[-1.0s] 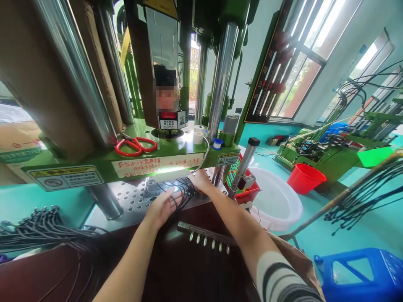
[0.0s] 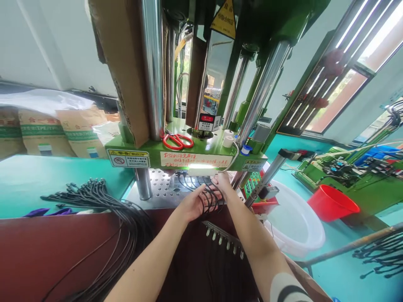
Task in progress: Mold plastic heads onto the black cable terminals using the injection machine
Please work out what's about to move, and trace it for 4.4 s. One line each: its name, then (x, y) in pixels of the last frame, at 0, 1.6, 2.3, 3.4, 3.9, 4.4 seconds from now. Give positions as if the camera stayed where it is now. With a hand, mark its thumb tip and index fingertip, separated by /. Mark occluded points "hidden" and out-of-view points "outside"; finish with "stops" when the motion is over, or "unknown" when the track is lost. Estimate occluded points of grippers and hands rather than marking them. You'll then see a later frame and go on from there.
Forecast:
metal cable fixture bar: (224, 235) (224, 235) (212, 207) hidden hidden hidden
small bunch of black cables: (208, 198) (127, 215) hidden hidden hidden hidden
small bunch of black cables: (219, 260) (219, 260) (217, 234) (200, 200) (199, 199) (198, 197)
left hand: (205, 185)/(216, 188) (122, 196)/(115, 208) (202, 286)/(192, 275) (197, 181)/(197, 184) (185, 181)/(184, 180) (180, 180)/(181, 179)

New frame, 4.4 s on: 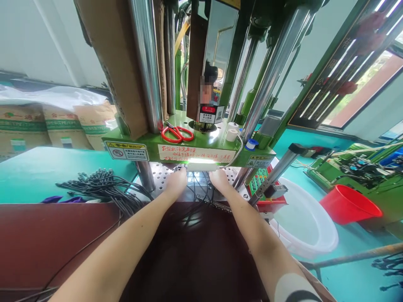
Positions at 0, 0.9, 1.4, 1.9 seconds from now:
left hand: (183, 175)/(184, 174) (187, 173)/(190, 172) (195, 175)/(196, 177) (198, 173)/(198, 175)

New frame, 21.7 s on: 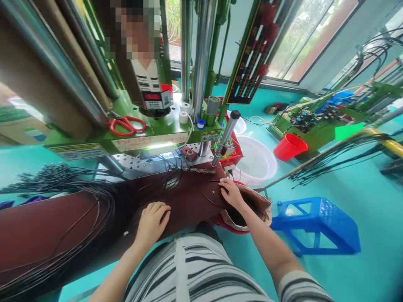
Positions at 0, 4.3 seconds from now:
left hand: (168, 212)/(170, 210) (176, 156)/(179, 156)
right hand: (223, 188)/(217, 185) (179, 135)/(179, 137)

